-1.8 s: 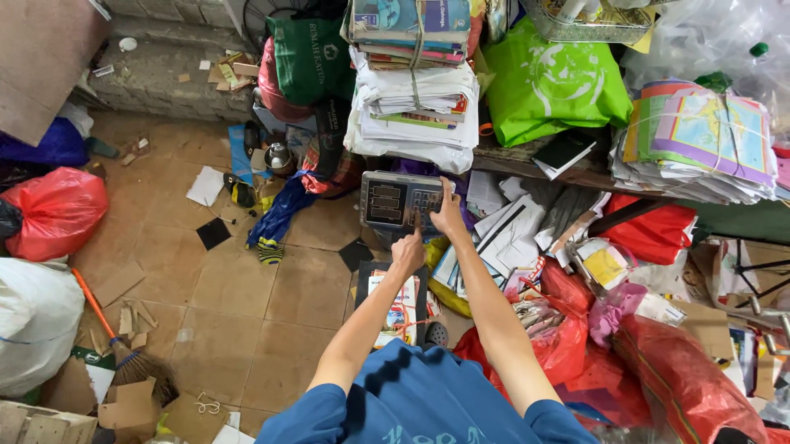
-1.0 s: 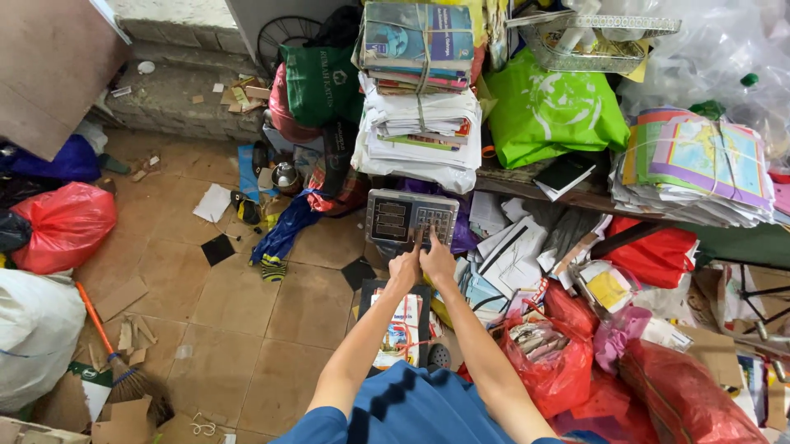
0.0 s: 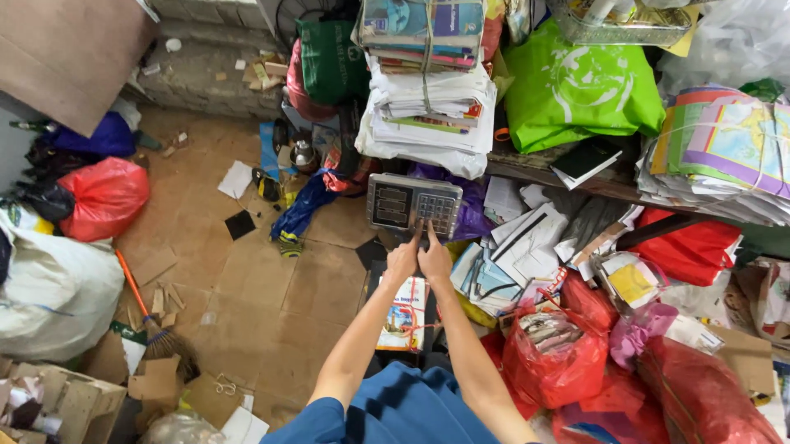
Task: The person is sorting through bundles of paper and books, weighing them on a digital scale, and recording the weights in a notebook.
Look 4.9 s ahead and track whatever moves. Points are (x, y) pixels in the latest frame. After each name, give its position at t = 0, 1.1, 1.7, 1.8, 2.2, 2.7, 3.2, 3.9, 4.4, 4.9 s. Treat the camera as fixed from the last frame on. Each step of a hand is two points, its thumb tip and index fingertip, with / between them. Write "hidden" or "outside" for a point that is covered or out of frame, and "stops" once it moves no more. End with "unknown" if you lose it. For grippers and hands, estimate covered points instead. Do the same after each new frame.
left hand: (417, 255)/(419, 219) (410, 251)/(411, 221) (403, 251)/(409, 215) (402, 253)/(409, 216) (407, 250)/(406, 214) (410, 253)/(408, 213) (408, 250)/(406, 211) (401, 243)/(402, 207) stops
right hand: (420, 249)/(431, 221) (412, 246)/(420, 216) (414, 249)/(420, 214) (414, 250)/(420, 213) (416, 247)/(421, 212) (415, 247)/(420, 211) (411, 246)/(418, 212) (412, 247)/(414, 211) (411, 246)/(418, 211) (418, 240)/(420, 202)

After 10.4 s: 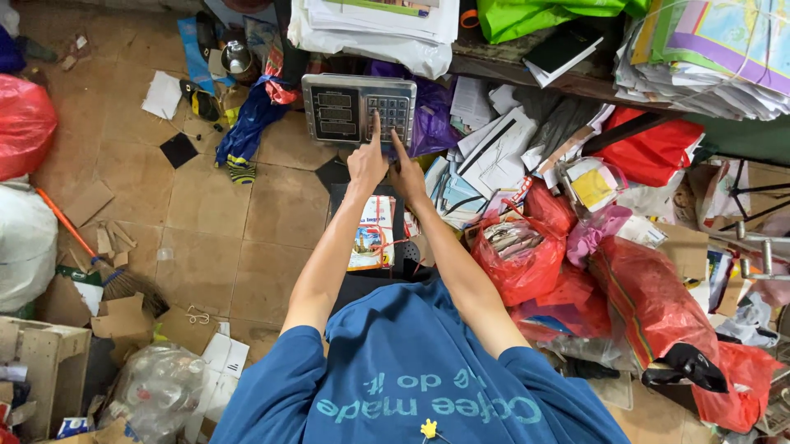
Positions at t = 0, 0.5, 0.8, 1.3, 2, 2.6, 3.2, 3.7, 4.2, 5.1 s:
left hand: (382, 160)/(369, 111) (381, 162)/(373, 115) (382, 167)/(370, 118) (378, 171)/(371, 121) (377, 164)/(368, 115) (370, 160)/(366, 114) (368, 160)/(370, 115) (373, 172)/(367, 125) (380, 167)/(372, 125) (333, 113)/(347, 74)
right hand: (392, 165)/(395, 128) (392, 149)/(389, 110) (394, 150)/(390, 109) (390, 143)/(388, 99) (393, 153)/(393, 110) (393, 160)/(396, 112) (391, 154)/(387, 110) (389, 151)/(383, 107) (387, 154)/(383, 110) (386, 104)/(394, 64)

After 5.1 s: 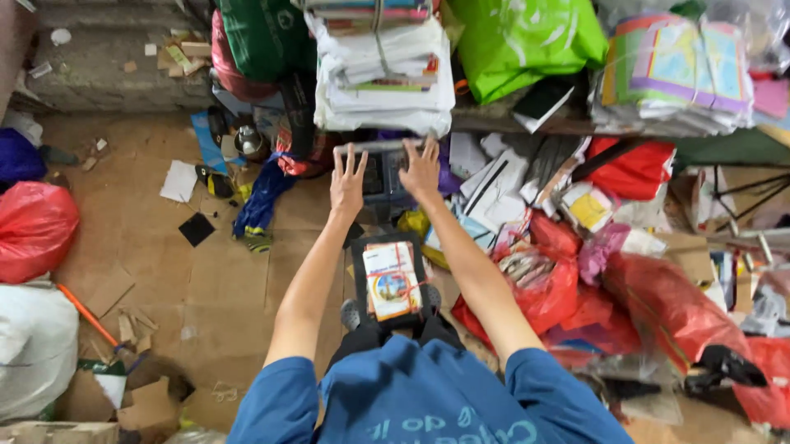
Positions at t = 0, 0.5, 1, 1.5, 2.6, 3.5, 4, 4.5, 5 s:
digital scale display and keypad panel: (385, 171) (375, 160) (377, 157) (377, 157) (373, 182) stops
left hand: (354, 185)/(365, 150) (343, 171)/(363, 136) (351, 159)/(358, 126) (378, 170)/(360, 125) (353, 195)/(359, 153) stops
right hand: (401, 171)/(405, 137) (401, 162)/(403, 131) (408, 164)/(404, 127) (401, 167)/(402, 129) (382, 217)/(396, 182) (387, 214)/(398, 179) (381, 222)/(389, 182) (381, 223)/(382, 190) (382, 224)/(389, 189)

